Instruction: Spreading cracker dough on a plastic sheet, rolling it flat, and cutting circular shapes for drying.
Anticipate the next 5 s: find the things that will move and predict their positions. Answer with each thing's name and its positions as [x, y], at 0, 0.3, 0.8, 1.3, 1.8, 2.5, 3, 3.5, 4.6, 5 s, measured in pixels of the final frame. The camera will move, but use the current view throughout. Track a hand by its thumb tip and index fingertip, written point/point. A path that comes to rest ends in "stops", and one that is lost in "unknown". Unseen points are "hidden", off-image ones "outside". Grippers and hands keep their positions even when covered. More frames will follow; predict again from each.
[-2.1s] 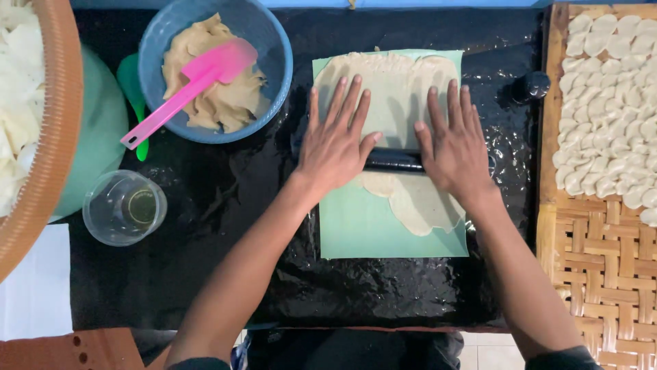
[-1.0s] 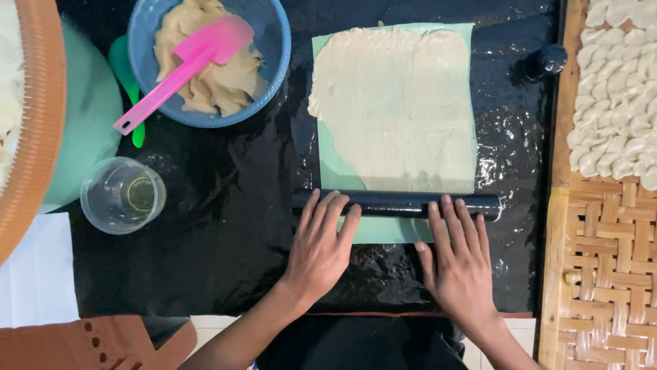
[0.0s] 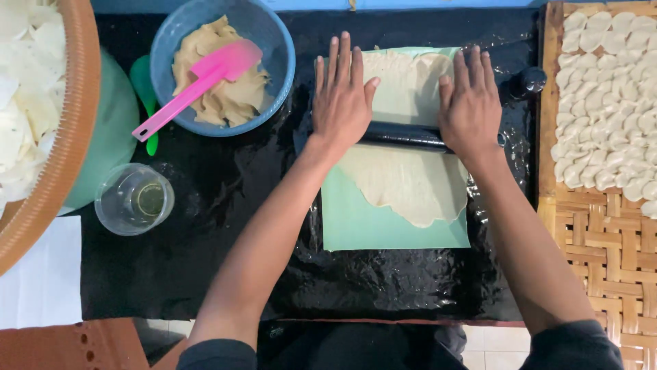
black rolling pin: [403, 136] [400, 148] [400, 199] [374, 178] [280, 158] [266, 169] stops
pink spatula: [200, 86] [200, 86] [200, 86] [200, 86] [200, 86] [186, 73] [310, 170] [323, 169] [317, 173] [321, 194]
green plastic sheet with flattened dough: [393, 149] [393, 149] [393, 149] [393, 149] [393, 149] [382, 181] [406, 173] stops
left hand: [377, 82]/[356, 49] [366, 112]/[349, 74] [334, 219]/[350, 180] [336, 228]/[326, 190] [272, 207]/[247, 192] [183, 96]/[177, 91] [313, 183]/[304, 187] [322, 174]/[314, 184] [317, 171]/[314, 183] [322, 195]/[316, 204]
right hand: [445, 79]/[460, 54] [436, 111]/[458, 80] [427, 234]/[443, 196] [399, 258]/[390, 239] [387, 253]/[368, 229] [307, 274]/[271, 245] [351, 288]/[330, 256] [350, 280]/[330, 248] stops

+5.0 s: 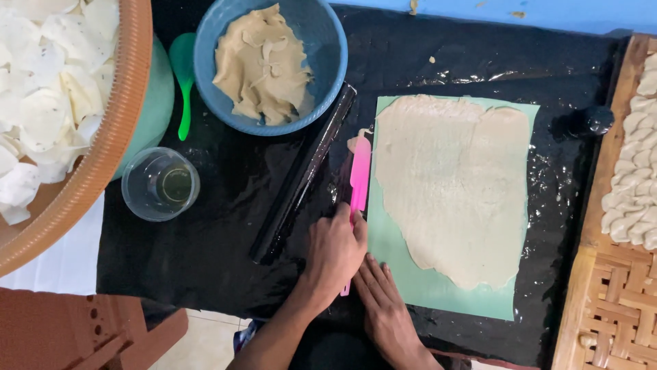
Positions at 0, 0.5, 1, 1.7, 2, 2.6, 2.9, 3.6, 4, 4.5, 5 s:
pink spatula: [356, 211] [343, 244] [352, 200] [365, 203] [370, 218] [383, 239] [381, 239] [371, 207] [248, 90] [247, 82] [261, 90]
left hand: [358, 213]/[350, 220] [347, 238]/[346, 261] [354, 201]/[355, 211] [356, 226]/[358, 184] [373, 241]/[375, 196] [386, 269]/[382, 223] [383, 254]/[380, 215] [377, 225]/[382, 183] [252, 106]/[240, 85] [246, 86]/[246, 87] [294, 45]/[285, 57]
right hand: [370, 301]/[356, 267] [370, 302]/[355, 265] [374, 295]/[360, 260] [391, 267]/[379, 232] [387, 270]/[382, 235] [391, 275]/[389, 256] [391, 272]/[389, 254] [377, 322]/[376, 278] outside/[294, 361] [362, 111]/[374, 79] [333, 89]/[360, 45]

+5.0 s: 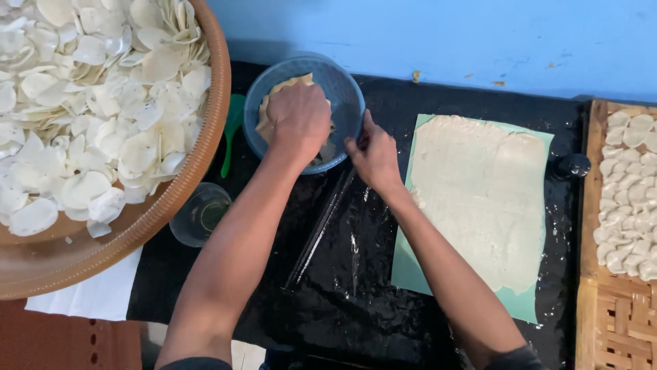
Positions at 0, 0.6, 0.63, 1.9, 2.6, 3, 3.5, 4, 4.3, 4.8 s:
pink spatula: [295, 141] [309, 148] [309, 149] [375, 256] [378, 258] [378, 266] [376, 251] [376, 241] [377, 234] [388, 248]
left hand: [318, 108]/[310, 116] [307, 148]/[315, 129] [308, 153]/[314, 134] [367, 279]/[383, 238] [374, 281]/[390, 246] [373, 288]/[391, 255] [371, 273]/[391, 236] [374, 263]/[388, 227] [376, 257]/[385, 220] [381, 269]/[389, 232]
right hand: [349, 141]/[369, 108] [362, 166]/[382, 129] [366, 183]/[383, 144] [430, 306]/[418, 284] [429, 303]/[418, 282] [429, 303]/[418, 280] [428, 302]/[418, 281] [427, 300]/[417, 280] stops

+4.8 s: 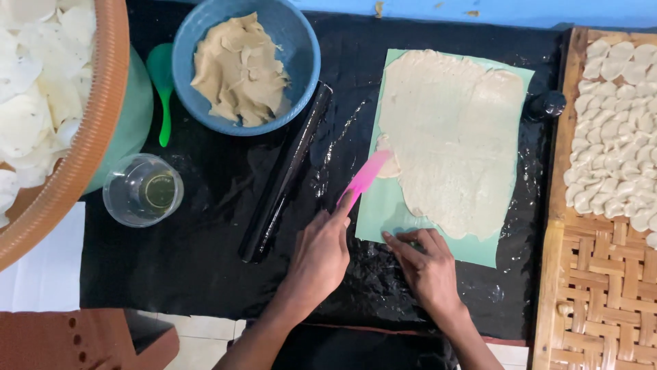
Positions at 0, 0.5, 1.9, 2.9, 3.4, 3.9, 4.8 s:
pink spatula: [350, 201] [352, 210] [362, 210] [365, 219] [355, 231] [357, 204] [248, 89]
left hand: [343, 224]/[351, 185] [351, 230]/[353, 195] [372, 234]/[368, 187] [366, 249]/[371, 203] [360, 256]/[363, 214] [363, 224]/[361, 184] [300, 196]/[271, 178]
right hand: [392, 249]/[384, 232] [392, 248]/[384, 231] [393, 247]/[384, 231] [392, 246]/[385, 228] [392, 246]/[385, 228] [391, 246]/[383, 229] [407, 262]/[397, 244]

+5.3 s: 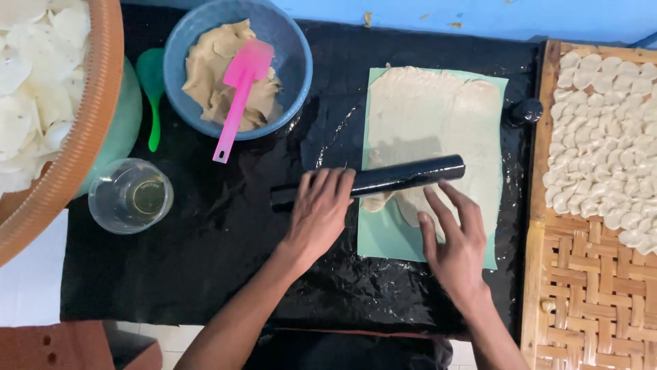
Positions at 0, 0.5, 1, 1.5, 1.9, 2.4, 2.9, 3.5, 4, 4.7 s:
black rolling pin: [368, 182] [377, 168] [383, 134] [399, 143] [403, 142] [405, 181] [417, 173] [410, 194] [413, 224] [420, 239]
left hand: [348, 198]/[352, 170] [373, 171]/[358, 128] [352, 153]/[349, 111] [373, 160]/[368, 131] [382, 166]/[357, 110] [371, 214]/[363, 177] [364, 181]/[373, 158] [373, 221]/[356, 167] [369, 271]/[359, 228] [361, 249]/[372, 226]
right hand: [423, 214]/[428, 187] [403, 164]/[413, 130] [414, 77]/[440, 51] [421, 104]/[446, 74] [424, 113]/[444, 81] [436, 206]/[445, 169] [440, 151]/[449, 135] [426, 191]/[443, 153] [428, 251]/[441, 215] [432, 248]/[444, 226]

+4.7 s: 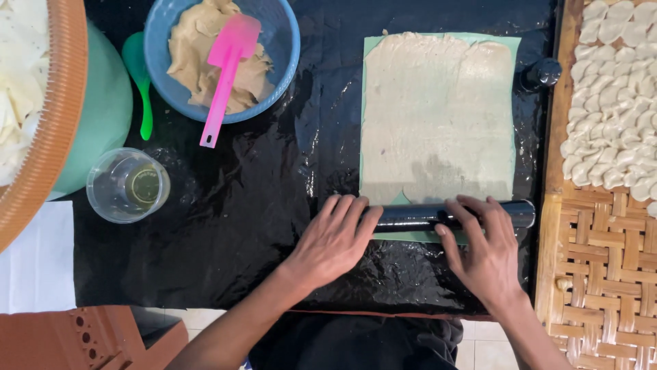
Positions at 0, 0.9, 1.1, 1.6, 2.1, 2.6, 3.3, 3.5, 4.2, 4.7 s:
black rolling pin: [426, 217] [425, 125] [422, 139] [421, 177] [421, 210] [430, 167] [418, 150] [415, 169] [416, 199] [384, 136]
green plastic sheet with flattened dough: [438, 137] [438, 137] [438, 137] [438, 137] [438, 137] [439, 126] [437, 111] stops
left hand: [364, 229]/[375, 205] [390, 78]/[367, 35] [383, 111]/[364, 73] [366, 201]/[362, 160] [369, 227]/[366, 190] [355, 172]/[363, 150] [381, 175]/[353, 109] [375, 219]/[352, 153] [353, 234]/[346, 205] [335, 194]/[310, 172]
right hand: [439, 226]/[452, 202] [452, 74]/[473, 40] [446, 107]/[466, 71] [432, 198]/[456, 158] [426, 258]/[441, 230] [429, 245]/[413, 220] [422, 136]/[440, 96] [422, 176]/[442, 134] [433, 241]/[437, 224] [424, 233]/[424, 220]

